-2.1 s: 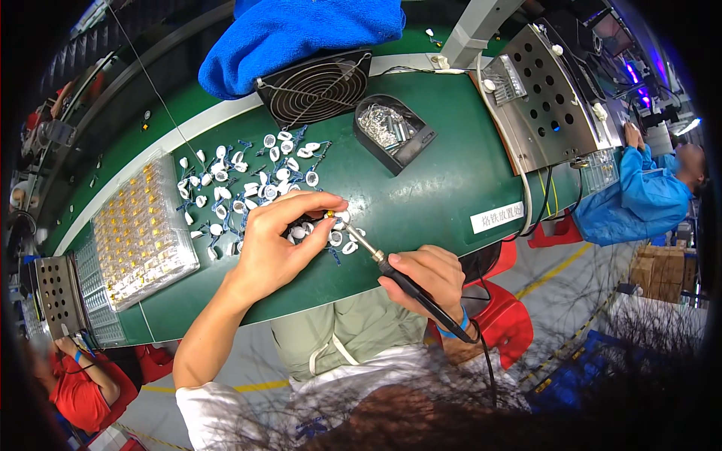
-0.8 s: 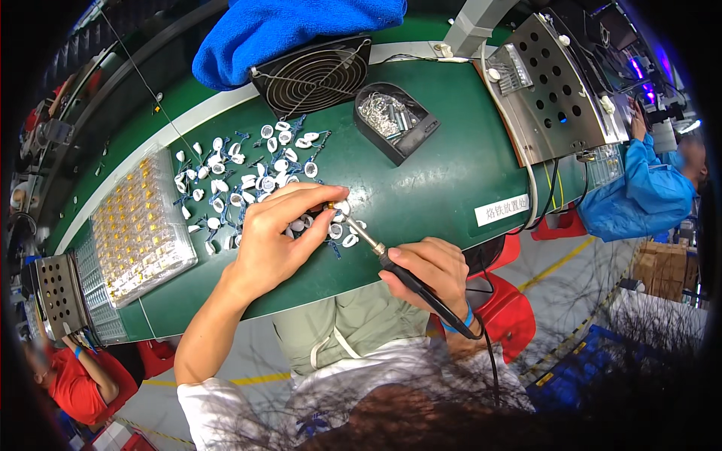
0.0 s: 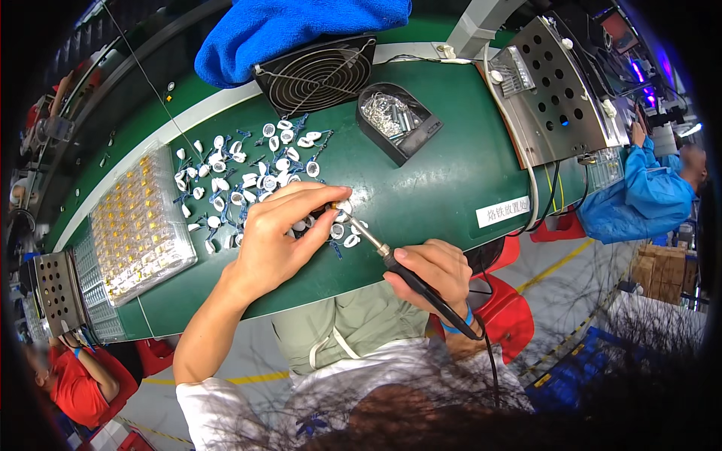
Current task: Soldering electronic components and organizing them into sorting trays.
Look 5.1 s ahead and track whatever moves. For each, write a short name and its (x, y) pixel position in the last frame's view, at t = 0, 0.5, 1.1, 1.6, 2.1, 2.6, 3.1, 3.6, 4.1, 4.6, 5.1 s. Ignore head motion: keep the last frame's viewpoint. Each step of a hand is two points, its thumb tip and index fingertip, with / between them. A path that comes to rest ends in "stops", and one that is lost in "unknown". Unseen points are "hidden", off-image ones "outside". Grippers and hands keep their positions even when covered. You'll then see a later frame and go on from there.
soldering iron: (407, 276) (407, 277) (407, 276) (409, 276) (413, 273) (436, 201) (414, 219) (417, 230) (403, 242) (386, 236) (398, 232)
white earbud shell with yellow battery: (341, 207) (342, 207) (342, 207) (342, 206) (341, 206) (315, 211) (130, 120) (139, 114) hidden hidden hidden
left hand: (328, 215)/(343, 191) (329, 215)/(344, 191) (328, 215)/(344, 192) (327, 215)/(342, 191) (327, 214)/(343, 191) (291, 217)/(299, 203) (130, 120)/(131, 108) (133, 133)/(132, 126) (321, 222)/(326, 216) (264, 250)/(261, 235) (111, 286)/(106, 275)
right hand: (383, 273)/(398, 252) (383, 271)/(396, 251) (385, 271)/(396, 250) (385, 273)/(400, 250) (387, 272)/(403, 248) (417, 188)/(424, 153) (387, 217)/(395, 188) (392, 225)/(401, 197) (372, 230)/(374, 221) (364, 235)/(354, 223) (363, 229)/(367, 218)

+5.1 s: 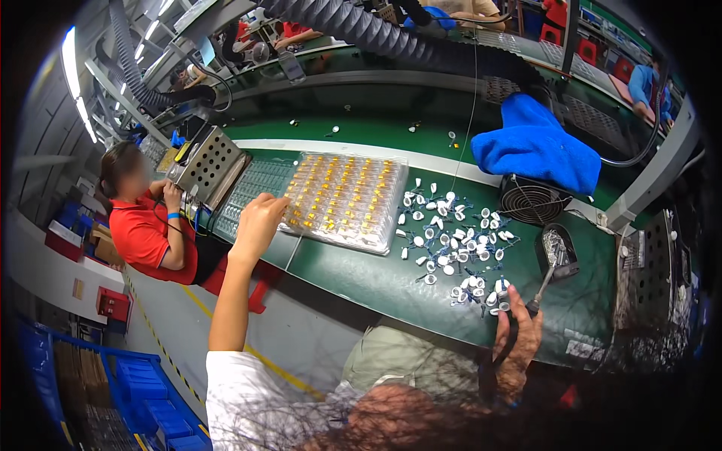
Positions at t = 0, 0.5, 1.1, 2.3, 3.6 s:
soldering iron: (520, 325) (529, 339) (514, 359) stops
small yellow button battery: (289, 204) (439, 236) (498, 280) stops
left hand: (280, 210)/(285, 200) (426, 235)/(433, 226) (490, 278)/(497, 274) (494, 282)/(501, 277) (492, 284)/(509, 271)
right hand: (499, 312)/(510, 304) (512, 328)/(534, 306) (499, 345)/(522, 335) (491, 345)/(514, 332) (492, 346)/(515, 334)

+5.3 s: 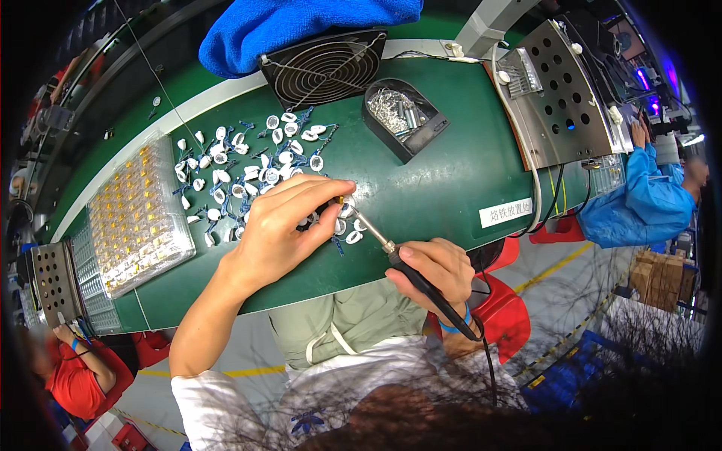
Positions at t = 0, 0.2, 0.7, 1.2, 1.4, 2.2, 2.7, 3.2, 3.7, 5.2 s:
soldering iron: (414, 277) (414, 277) (409, 275) (410, 277) (412, 277) (460, 222) (443, 229) (456, 242) (431, 202) (428, 259)
left hand: (332, 208)/(349, 186) (332, 208)/(349, 185) (332, 209)/(348, 184) (332, 209)/(349, 186) (332, 209)/(348, 186) (335, 207)/(350, 185) (179, 92)/(181, 83) (168, 159)/(175, 142) (274, 204)/(276, 181) (315, 228)/(320, 221)
right hand: (384, 273)/(402, 250) (384, 273)/(402, 250) (382, 272)/(397, 249) (383, 272)/(399, 250) (384, 273)/(402, 249) (427, 211)/(450, 182) (416, 212)/(424, 182) (423, 224)/(440, 205) (417, 198)/(421, 162) (400, 262)/(408, 236)

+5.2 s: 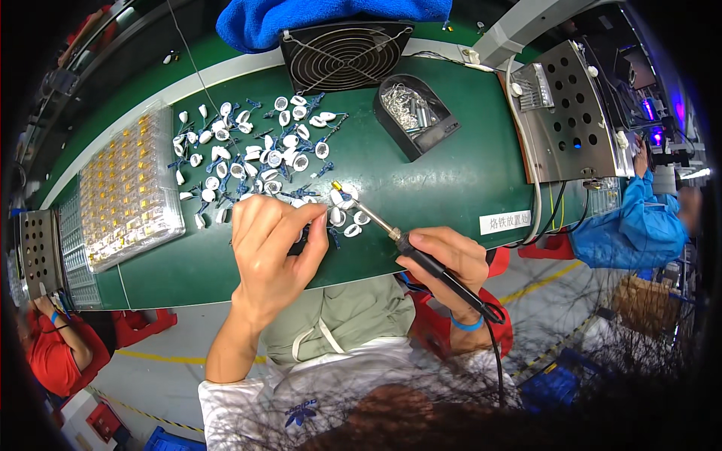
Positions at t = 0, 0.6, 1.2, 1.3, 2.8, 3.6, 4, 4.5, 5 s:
soldering iron: (425, 260) (434, 261) (434, 263) (434, 263) (443, 269) (410, 271) (409, 271) (428, 257) (429, 220)
white earbud shell with blue wires: (344, 197) (344, 197) (349, 197) (349, 196) (346, 196) (347, 197) (346, 197) (344, 193) (301, 165)
small yellow button battery: (336, 186) (336, 186) (344, 190) (344, 190) (344, 191) (343, 194) (344, 195) (342, 191) (306, 177)
left hand: (313, 217)/(320, 210) (285, 196)/(290, 179) (334, 197)/(336, 183) (334, 197)/(337, 182) (336, 199)/(339, 184) (332, 197)/(337, 185) (332, 197)/(336, 184) (330, 199)/(335, 187) (180, 169)/(181, 155)
right hand: (396, 262)/(408, 235) (403, 263)/(419, 236) (402, 263)/(424, 236) (402, 262)/(423, 235) (414, 272)/(433, 227) (385, 265)/(404, 241) (385, 265)/(404, 240) (396, 256)/(421, 220) (406, 209)/(425, 168)

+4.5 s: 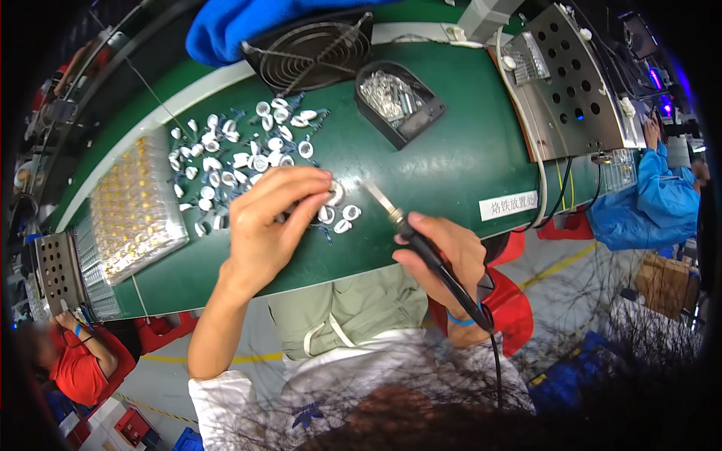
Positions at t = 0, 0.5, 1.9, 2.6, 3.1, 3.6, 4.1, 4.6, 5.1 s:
soldering iron: (423, 248) (422, 209) (423, 220) (422, 226) (397, 225) (409, 229) (358, 236) (366, 223) (389, 219)
white earbud shell with blue wires: (333, 189) (285, 167) (149, 186) hidden hidden hidden hidden hidden hidden
small yellow button battery: (331, 187) (292, 178) (148, 187) hidden hidden hidden hidden hidden hidden
white earbud shell with blue wires: hidden hidden hidden hidden hidden (301, 180) (326, 207) (329, 200) (330, 195)
left hand: (320, 197)/(322, 185) (174, 185)/(173, 172) (154, 193)/(147, 176) (119, 113)/(118, 108) (112, 136)/(113, 123) (294, 189)/(290, 175) (316, 211)/(318, 200) (325, 223)/(326, 209) (127, 252)/(123, 240)
right hand: (391, 249)/(412, 211) (397, 199)/(409, 156) (399, 206)/(409, 173) (394, 218)/(402, 192) (376, 203)/(393, 177) (379, 210)/(378, 194) (347, 233)/(331, 206) (357, 229)/(335, 207) (360, 216)/(358, 201)

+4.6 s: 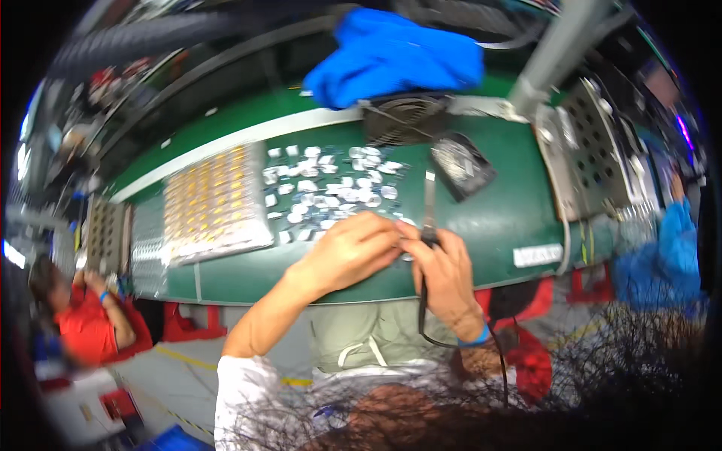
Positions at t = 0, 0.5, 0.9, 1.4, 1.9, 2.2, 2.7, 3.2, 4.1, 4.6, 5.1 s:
soldering iron: (426, 257) (446, 255) (446, 270) (453, 299) (443, 296) stops
small yellow button battery: hidden (203, 235) (243, 233) (396, 215) (396, 224) (397, 224) (398, 225) (403, 223) (401, 227) (402, 228) hidden
left hand: (394, 253)/(399, 240) (201, 239)/(201, 227) (243, 239)/(244, 231) (385, 218)/(395, 208) (387, 226)/(395, 218) (385, 228)/(394, 220) (387, 227)/(395, 219) (395, 226)/(400, 214) (394, 231)/(398, 219) (389, 233)/(399, 221) unknown
right hand: (417, 262)/(407, 240) (422, 251)/(425, 237) (426, 256)/(433, 231) (432, 294)/(451, 271) (425, 288)/(441, 272) stops

